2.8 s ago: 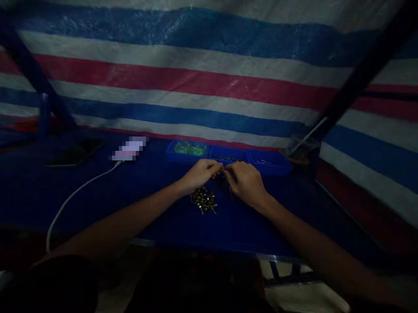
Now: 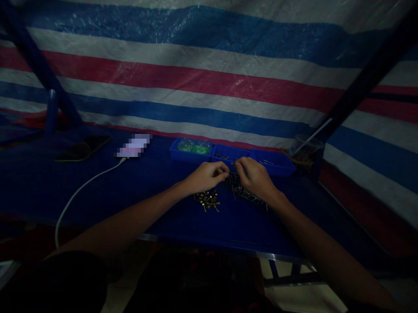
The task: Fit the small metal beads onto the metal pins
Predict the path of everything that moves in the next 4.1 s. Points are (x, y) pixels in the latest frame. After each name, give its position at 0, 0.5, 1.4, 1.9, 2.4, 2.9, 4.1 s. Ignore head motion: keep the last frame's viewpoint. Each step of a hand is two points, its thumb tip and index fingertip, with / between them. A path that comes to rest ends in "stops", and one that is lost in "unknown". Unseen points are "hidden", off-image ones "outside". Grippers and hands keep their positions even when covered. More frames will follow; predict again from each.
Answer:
metal pin with bead: (232, 164) (270, 142) hidden hidden hidden hidden hidden
metal pin with bead: hidden hidden (229, 163) (231, 163) (298, 136) hidden hidden
left hand: (228, 175)/(230, 175) (231, 186)/(227, 181) (234, 170)/(234, 168) (228, 163)/(228, 168) (230, 179)/(230, 182) (216, 192)/(214, 192) (209, 185)/(213, 187)
right hand: (236, 165)/(236, 170) (270, 146)/(269, 149) (233, 163)/(227, 164) (238, 164)/(236, 164) (299, 143)/(300, 140) (235, 171)/(234, 166) (225, 184)/(222, 178)

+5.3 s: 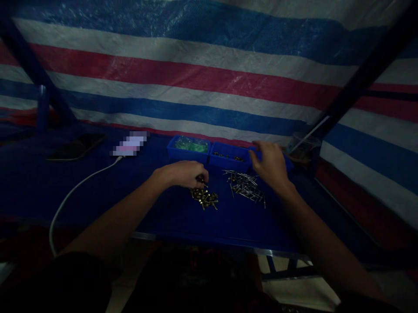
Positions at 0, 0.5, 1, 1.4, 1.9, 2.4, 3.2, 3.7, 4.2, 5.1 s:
metal pin with bead: hidden hidden (224, 170) (249, 151) hidden hidden hidden hidden hidden hidden
metal pin with bead: hidden hidden hidden hidden hidden (223, 173) (264, 134) hidden hidden hidden
metal pin with bead: hidden hidden hidden hidden hidden hidden hidden (222, 165) (239, 155) hidden
left hand: (202, 186)/(206, 184) (203, 186)/(205, 186) (221, 168)/(219, 172) (207, 167)/(203, 169) (203, 171)/(206, 173) (224, 172)/(227, 159) (211, 178)/(213, 176) (223, 159)/(219, 167) (213, 164)/(207, 167) (215, 173)/(214, 174)
right hand: (251, 150)/(252, 144) (216, 185)/(214, 178) (223, 173)/(222, 170) (250, 155)/(247, 156) (231, 164)/(232, 156) (226, 175)/(223, 177) (264, 141)/(265, 139) (221, 171)/(224, 169) (242, 158)/(240, 161) (219, 175)/(217, 171)

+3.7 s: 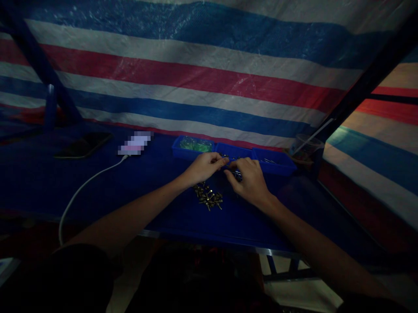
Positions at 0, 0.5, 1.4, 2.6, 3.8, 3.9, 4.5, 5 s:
metal pin with bead: (227, 165) (245, 156) hidden hidden hidden hidden hidden hidden
metal pin with bead: hidden hidden hidden hidden hidden hidden (223, 171) (263, 158)
left hand: (228, 159)/(224, 167) (218, 164)/(212, 167) (220, 174)/(219, 174) (201, 175)/(202, 174) (195, 176)/(203, 178) (199, 179)/(203, 181) (222, 171)/(218, 175) (211, 177)/(215, 177)
right hand: (226, 172)/(228, 170) (248, 159)/(245, 162) (224, 175)/(222, 172) (237, 162)/(242, 158) (279, 134)/(279, 133) (250, 150)/(256, 146) (223, 176)/(225, 176) (264, 164)/(264, 160)

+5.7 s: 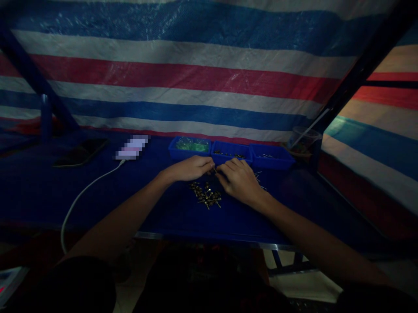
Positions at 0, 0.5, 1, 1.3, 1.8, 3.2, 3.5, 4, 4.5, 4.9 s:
metal pin with bead: hidden hidden hidden hidden hidden hidden hidden (220, 172) (261, 131) hidden
left hand: (215, 165)/(212, 172) (210, 172)/(208, 177) (211, 179)/(215, 179) (222, 164)/(222, 160) (222, 158)/(223, 164) (209, 184)/(213, 186) (209, 186)/(213, 187) (217, 172)/(218, 174) (213, 190)/(213, 186) (208, 181)/(212, 180)
right hand: (217, 175)/(219, 174) (230, 164)/(233, 173) (238, 155)/(243, 146) (222, 168)/(222, 165) (229, 162)/(229, 167) (220, 181)/(219, 176) (219, 182)/(219, 178) (223, 175)/(223, 176) (261, 137)/(261, 132) (235, 158)/(239, 145)

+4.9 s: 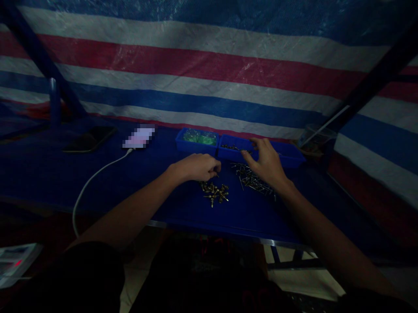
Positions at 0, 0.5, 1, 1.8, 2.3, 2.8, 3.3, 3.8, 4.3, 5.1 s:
metal pin with bead: hidden (228, 161) (246, 149) hidden hidden hidden hidden hidden hidden hidden
metal pin with bead: hidden hidden hidden hidden (226, 166) (230, 158) (312, 125) hidden hidden hidden
left hand: (214, 174)/(218, 174) (226, 161)/(223, 169) (200, 171)/(204, 169) (206, 171)/(210, 174) (224, 164)/(225, 165) (222, 160)/(228, 158) (229, 187)/(228, 186) (219, 172)/(227, 170) (226, 161)/(228, 158) (223, 172)/(227, 172)
right hand: (244, 152)/(248, 140) (230, 166)/(229, 167) (247, 155)/(246, 154) (228, 168)/(228, 159) (225, 170)/(230, 173) (232, 160)/(233, 170) (309, 126)/(300, 130) (236, 162)/(236, 152) (230, 167)/(230, 168) (261, 136)/(267, 131)

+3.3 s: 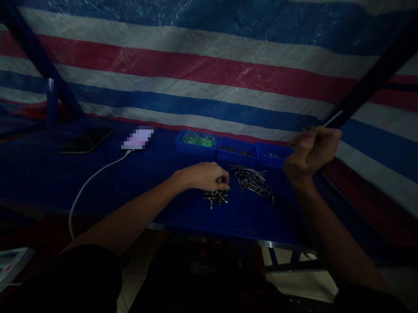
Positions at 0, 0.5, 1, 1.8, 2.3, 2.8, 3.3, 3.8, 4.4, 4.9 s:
pile of brass beads: (216, 197) (216, 197) (216, 197) (216, 197) (216, 197) (216, 197) (216, 193) (245, 180) (241, 182) (243, 183)
metal pin with bead: hidden hidden hidden hidden (227, 163) (245, 152) hidden hidden hidden hidden
left hand: (228, 189)/(227, 188) (219, 174)/(227, 172) (226, 163)/(228, 160) (223, 174)/(227, 174) (226, 159)/(223, 165) (230, 155)/(226, 167) (218, 208)/(224, 178) (255, 187)/(253, 171) (237, 174)/(236, 170) (239, 171)/(239, 172)
right hand: (306, 130)/(298, 133) (236, 164)/(235, 154) (230, 169)/(230, 170) (260, 139)/(266, 134) (227, 170)/(229, 167) (252, 150)/(249, 157) (248, 148)/(252, 136) (270, 154)/(265, 157) (274, 175)/(270, 177) (245, 169)/(245, 176)

